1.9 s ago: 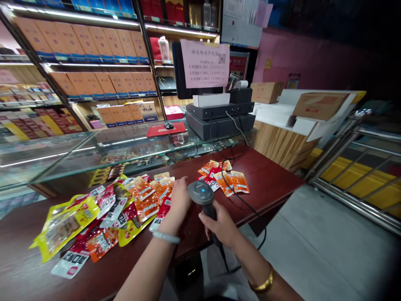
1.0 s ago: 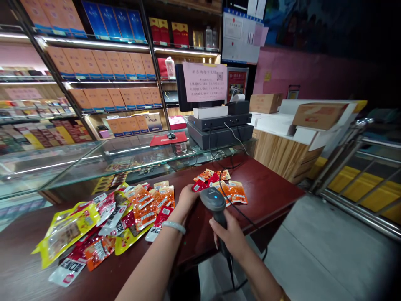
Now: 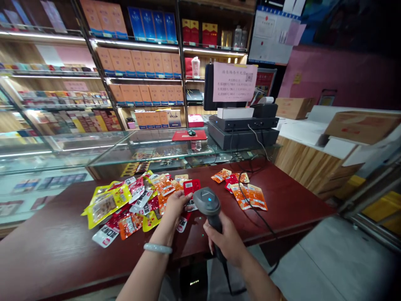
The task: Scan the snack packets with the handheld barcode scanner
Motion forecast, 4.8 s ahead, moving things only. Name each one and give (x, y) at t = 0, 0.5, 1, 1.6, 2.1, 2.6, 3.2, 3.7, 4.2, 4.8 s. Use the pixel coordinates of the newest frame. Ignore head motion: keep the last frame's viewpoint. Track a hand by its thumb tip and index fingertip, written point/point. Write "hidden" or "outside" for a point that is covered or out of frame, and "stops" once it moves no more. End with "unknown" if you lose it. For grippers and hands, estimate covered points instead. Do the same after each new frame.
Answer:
handheld barcode scanner: (207, 204) (199, 206) (197, 207) (213, 202) (232, 201) (228, 198) (207, 195) (208, 198) (207, 200) (220, 200)
red and white snack packet: (191, 191) (185, 193) (159, 185) (171, 214) stops
orange snack packet: (221, 176) (221, 176) (221, 176) (221, 176) (222, 174) (208, 175) (196, 183) (172, 187) stops
left hand: (195, 195)/(190, 194) (189, 194)/(186, 195) (154, 191)/(148, 182) (200, 181)/(200, 176) (220, 181)/(219, 177) (205, 177)/(205, 179) (196, 194)/(191, 193) (173, 197)/(169, 200) (156, 205)/(150, 205) (181, 204)/(176, 199)
right hand: (201, 223)/(208, 225) (192, 226)/(200, 228) (191, 226)/(199, 228) (207, 219)/(214, 221) (226, 213)/(229, 213) (220, 212)/(225, 215) (199, 213)/(205, 213) (201, 217)/(207, 219) (201, 220)/(206, 217) (216, 218)/(221, 220)

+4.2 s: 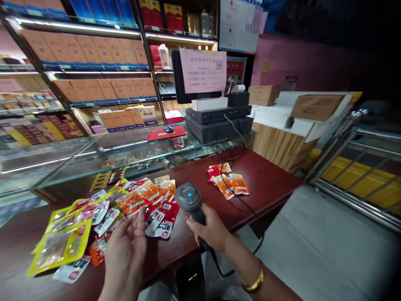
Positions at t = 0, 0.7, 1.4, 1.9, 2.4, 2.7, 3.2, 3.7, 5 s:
handheld barcode scanner: (189, 200) (204, 196) (233, 197) (225, 193) (193, 203) (193, 205) (191, 207) (213, 201) (219, 198)
orange snack packet: (224, 186) (224, 186) (223, 179) (208, 184) (179, 188) (139, 201) (120, 202) (130, 202) (130, 202)
red and white snack packet: hidden hidden hidden (223, 182) (223, 182) (223, 182) (223, 182) (223, 182) (201, 187)
left hand: (134, 218)/(125, 219) (162, 210)/(157, 205) (219, 186)/(219, 188) (209, 188)/(204, 187) (183, 198)/(179, 198) (164, 196)/(159, 201) (111, 201)/(104, 205) (203, 183)/(199, 186) (192, 183)/(192, 178)
right hand: (185, 222)/(190, 217) (201, 216)/(207, 216) (228, 212)/(233, 214) (219, 210)/(223, 212) (188, 226)/(195, 225) (188, 228)/(195, 227) (187, 231)/(195, 228) (209, 221)/(215, 217) (215, 216)/(220, 216)

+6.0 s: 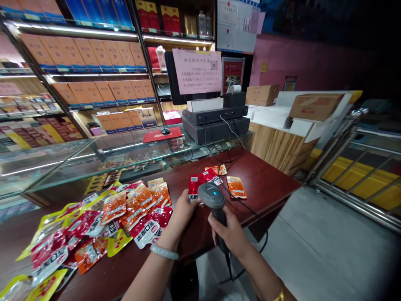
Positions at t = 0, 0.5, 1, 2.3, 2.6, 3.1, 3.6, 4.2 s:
handheld barcode scanner: (212, 198) (201, 199) (200, 202) (224, 185) (215, 187) (202, 195) (219, 192) (225, 189)
red and white snack packet: (195, 186) hidden hidden (135, 200) (135, 200) hidden hidden hidden
red and white snack packet: (212, 176) (212, 176) (212, 176) (210, 175) (204, 175) (131, 198) (130, 216) (130, 216)
right hand: (206, 216)/(211, 219) (196, 219)/(202, 220) (195, 222)/(202, 221) (219, 199)/(221, 201) (209, 202)/(212, 204) (196, 213)/(203, 215) (213, 205)/(219, 207) (219, 202)/(223, 204)

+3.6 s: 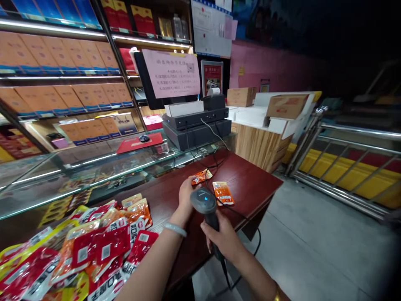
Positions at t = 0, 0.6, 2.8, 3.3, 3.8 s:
handheld barcode scanner: (204, 204) (210, 200) (226, 203) (202, 210) (176, 223)
orange snack packet: (222, 193) (222, 193) hidden (181, 194) hidden
left hand: (200, 184)/(197, 178) (188, 183)/(189, 185) unknown
right hand: (197, 222)/(205, 221) (204, 217)/(210, 216) (221, 222)/(224, 221) (197, 234)/(201, 230) (167, 255)/(178, 247)

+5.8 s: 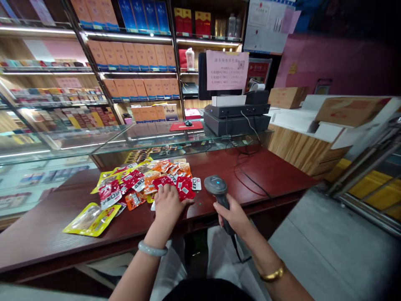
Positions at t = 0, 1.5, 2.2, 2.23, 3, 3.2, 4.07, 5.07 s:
handheld barcode scanner: (216, 187) (232, 169) (226, 167) (226, 167) (222, 172) (223, 172) (219, 173) (190, 157)
red and white snack packet: (189, 184) (208, 160) (216, 163) stops
red and white snack packet: hidden (189, 171) (189, 171) (189, 171) (201, 164) (199, 163) (206, 161) (206, 158)
left hand: (191, 198)/(178, 196) (213, 166)/(211, 163) (225, 173)/(220, 171) (226, 173)/(221, 170) (202, 172)/(198, 168) (200, 161)/(195, 161) (208, 166)/(204, 160) (166, 162)/(166, 159)
right hand: (213, 203)/(217, 202) (227, 179)/(228, 180) (221, 176)/(222, 177) (221, 176)/(222, 177) (218, 181)/(220, 182) (218, 182)/(220, 183) (213, 183)/(215, 183) (189, 165)/(192, 166)

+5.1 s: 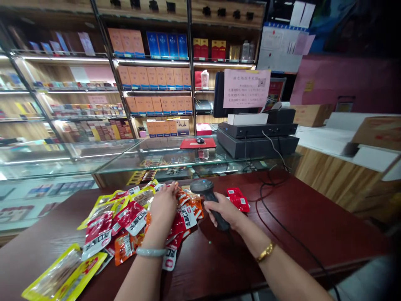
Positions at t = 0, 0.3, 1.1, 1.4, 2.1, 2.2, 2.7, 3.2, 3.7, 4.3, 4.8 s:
handheld barcode scanner: (204, 189) (223, 178) (227, 180) (219, 185) (220, 183) (223, 180) (224, 180) (224, 180) (226, 179) (221, 181) (218, 185)
orange snack packet: (182, 195) (180, 191) (210, 187) (237, 226) stops
orange snack packet: hidden hidden (177, 196) (177, 196) (191, 186) (194, 186) (197, 185) (218, 209) (218, 207) (200, 187) (201, 187)
left hand: (173, 190)/(174, 185) (190, 192)/(190, 181) (200, 201)/(207, 188) (206, 210)/(211, 193) (181, 197)/(189, 198) (183, 198)/(190, 201) (182, 199)/(190, 204) (203, 211)/(219, 198) (220, 214)/(207, 208) (203, 195)/(198, 193) (204, 196)/(199, 194)
right hand: (202, 203)/(206, 201) (222, 192)/(221, 189) (227, 194)/(226, 192) (220, 200)/(219, 196) (221, 198)/(219, 195) (224, 194)/(221, 191) (225, 194)/(223, 193) (224, 194)/(223, 191) (225, 193)/(224, 190) (219, 198)/(220, 194) (217, 202)/(217, 197)

